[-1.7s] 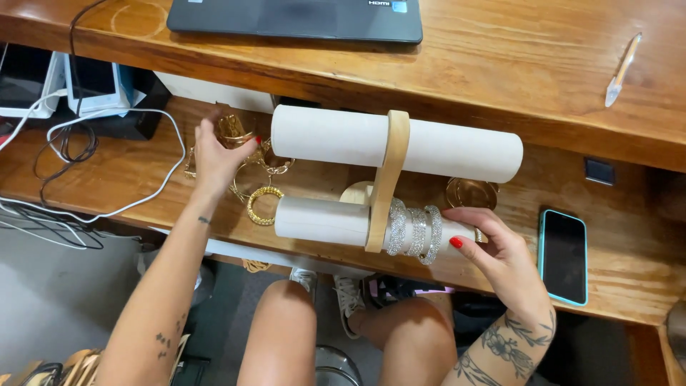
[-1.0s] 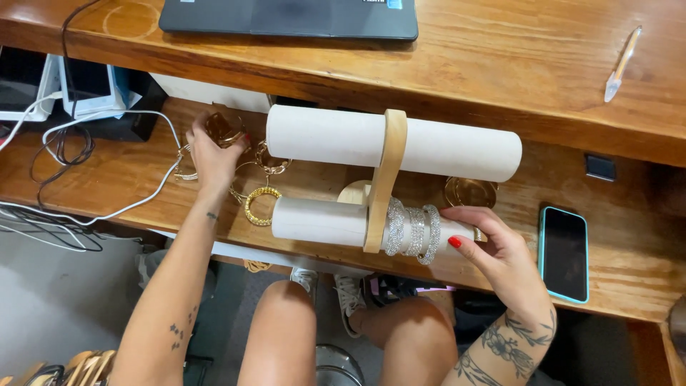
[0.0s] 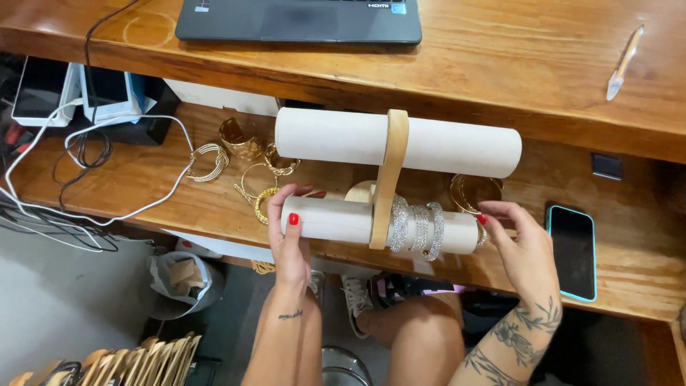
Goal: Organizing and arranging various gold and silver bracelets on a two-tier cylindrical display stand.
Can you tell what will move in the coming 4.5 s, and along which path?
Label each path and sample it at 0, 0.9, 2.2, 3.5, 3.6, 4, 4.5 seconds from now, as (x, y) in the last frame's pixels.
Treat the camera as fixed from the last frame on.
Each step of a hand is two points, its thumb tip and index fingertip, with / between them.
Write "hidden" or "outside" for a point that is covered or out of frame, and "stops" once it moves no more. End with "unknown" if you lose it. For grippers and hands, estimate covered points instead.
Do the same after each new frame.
silver rhinestone bracelet: (481, 233) hidden (466, 234) (452, 236) stops
left hand: (297, 217)/(294, 187) (290, 228)/(297, 191) (296, 229)/(301, 197) stops
right hand: (486, 219)/(479, 208) (470, 231)/(463, 220) (465, 257)/(465, 211) (448, 249)/(452, 205) (498, 211)/(469, 193) (474, 226)/(477, 207) (483, 203)/(490, 203)

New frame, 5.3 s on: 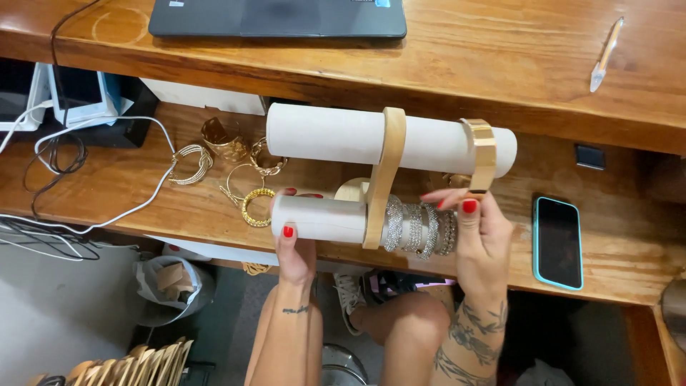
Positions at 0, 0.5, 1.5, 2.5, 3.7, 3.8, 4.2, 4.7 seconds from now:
smooth flat gold bangle: (481, 155) (439, 155) (438, 149) stops
gold leaf-textured cuff: (458, 181) (458, 181) (466, 191) (473, 154) stops
left hand: (288, 225)/(289, 188) (288, 227)/(289, 189) (286, 224)/(287, 190) (287, 225)/(288, 189) (291, 228)/(292, 192) (291, 229)/(291, 192) (231, 218)/(227, 197) (258, 220)/(254, 213)
right hand: (471, 198)/(442, 211) (406, 196)/(415, 200) (455, 206)/(457, 201) (470, 188)/(460, 184) (496, 221)/(489, 200) (459, 249)/(458, 206) (451, 243)/(449, 210) (451, 242)/(448, 210)

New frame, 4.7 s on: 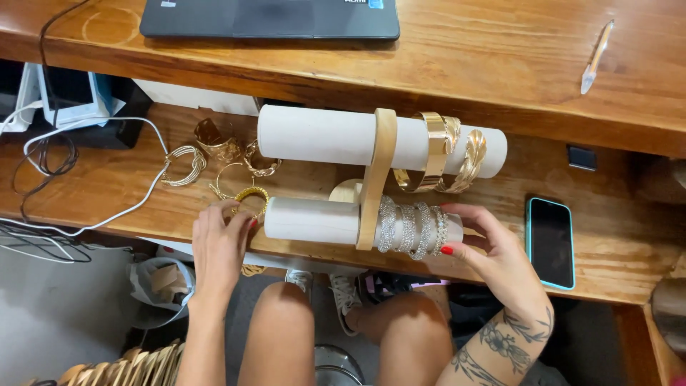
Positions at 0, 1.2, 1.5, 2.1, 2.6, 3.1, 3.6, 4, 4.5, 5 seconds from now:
thin gold bow bangle: (234, 182) (234, 182) (234, 182) (234, 182) (220, 190) (252, 224) (312, 224) (321, 223) (318, 229) (318, 229)
gold beaded bracelet: (251, 205) (308, 217) (346, 219) stops
left hand: (252, 222)/(248, 215) (308, 234)/(282, 186) (352, 238)/(317, 188) (222, 223)/(211, 207) (225, 202)/(221, 199) (242, 223)/(248, 222) (306, 220)/(310, 220) (319, 225)/(315, 219) (225, 209)/(226, 205) (204, 172)/(189, 166)

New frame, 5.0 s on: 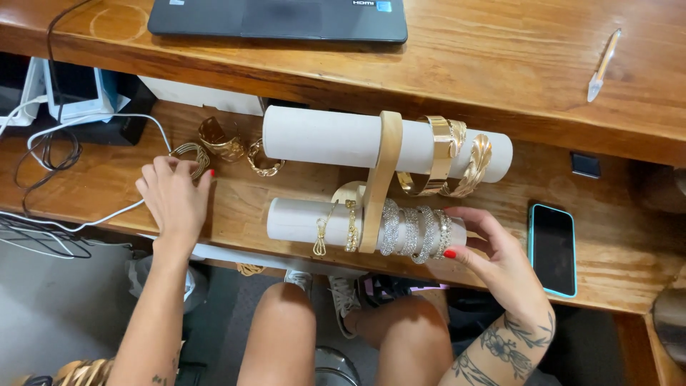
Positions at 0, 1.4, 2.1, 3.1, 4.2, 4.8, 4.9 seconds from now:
gold chain-link bracelet: (266, 159) (266, 159) (266, 159) (266, 158) (262, 129) stops
gold rope-knot bracelet: (190, 161) (273, 223) (293, 225) (307, 225) stops
left hand: (208, 172)/(193, 166) (263, 248)/(257, 235) (301, 248)/(267, 195) (273, 179)/(264, 175) (260, 135)/(234, 97) (301, 148)/(271, 113) (297, 147)/(267, 113)

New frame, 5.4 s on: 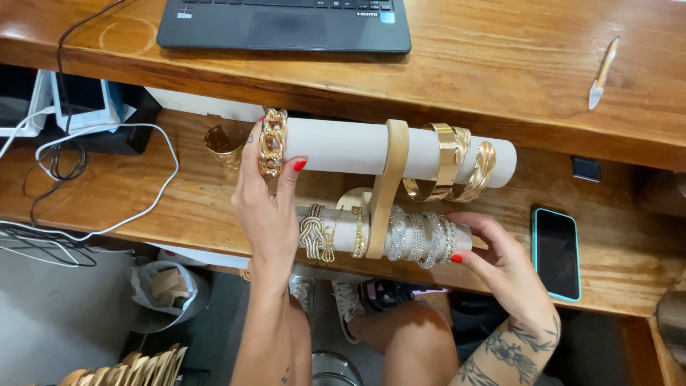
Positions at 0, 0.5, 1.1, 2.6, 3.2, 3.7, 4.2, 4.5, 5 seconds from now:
wide hammered gold cuff: (223, 146) (223, 146) hidden hidden (225, 142) (242, 142) (308, 148) (332, 152) (322, 158)
gold chain-link bracelet: (272, 142) (275, 145) (285, 146) (375, 152) stops
left hand: (297, 159)/(262, 123) (299, 164)/(261, 138) (303, 187)/(275, 105) (272, 120)/(273, 90) (225, 145)/(218, 148) (209, 119)/(201, 107) (300, 139)/(281, 108) (327, 150)/(313, 119) (223, 191)/(253, 182)

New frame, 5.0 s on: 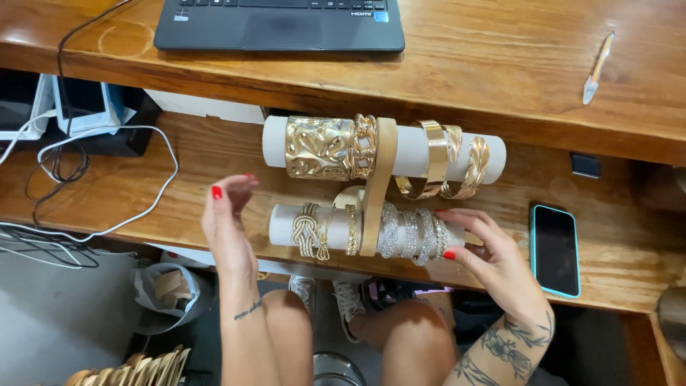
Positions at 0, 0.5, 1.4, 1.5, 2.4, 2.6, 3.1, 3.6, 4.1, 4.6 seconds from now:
silver rhinestone bracelet: (439, 236) (438, 238) (475, 237) (476, 231) stops
smooth flat gold bangle: (433, 160) (433, 160) (433, 160) (433, 160) (433, 160) (433, 160) (433, 160) (433, 160) (433, 160) (419, 154)
gold leaf-textured cuff: (467, 164) (467, 164) (467, 164) (467, 164) (457, 159) (457, 158) (540, 174) (468, 196) (461, 199) hidden
two-tier bracelet display stand: (377, 187) (377, 189) (364, 186) (363, 185) (369, 187) stops
left hand: (219, 190)/(248, 181) (285, 227)/(295, 202) (274, 223)/(286, 201) (275, 223)/(287, 200) stops
right hand: (446, 248)/(439, 216) (432, 266)/(434, 212) (461, 257)/(476, 211) (465, 250)/(479, 209) (450, 198)/(466, 186) (441, 193)/(451, 188) (509, 196)/(517, 195) (459, 216)/(461, 212) (487, 193)/(485, 187) (432, 187)/(438, 182)

